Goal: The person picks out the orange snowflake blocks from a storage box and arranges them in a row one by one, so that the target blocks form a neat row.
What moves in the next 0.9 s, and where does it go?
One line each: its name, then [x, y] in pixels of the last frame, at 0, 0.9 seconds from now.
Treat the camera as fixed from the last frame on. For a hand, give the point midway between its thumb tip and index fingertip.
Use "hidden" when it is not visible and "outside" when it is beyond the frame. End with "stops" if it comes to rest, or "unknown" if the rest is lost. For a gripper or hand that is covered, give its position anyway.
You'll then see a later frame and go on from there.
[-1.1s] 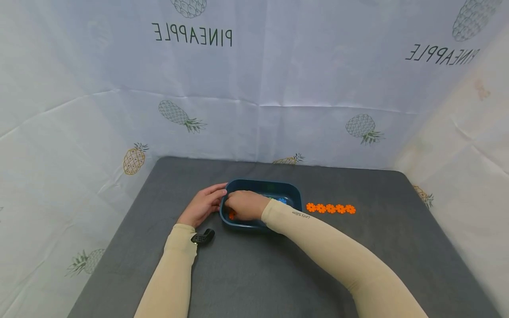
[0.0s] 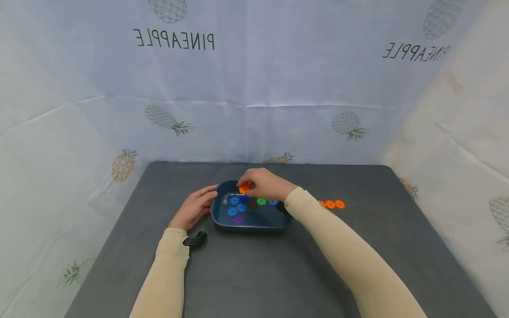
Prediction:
orange snowflake block: [243, 189] [319, 191]
right hand: [241, 192] [319, 191]

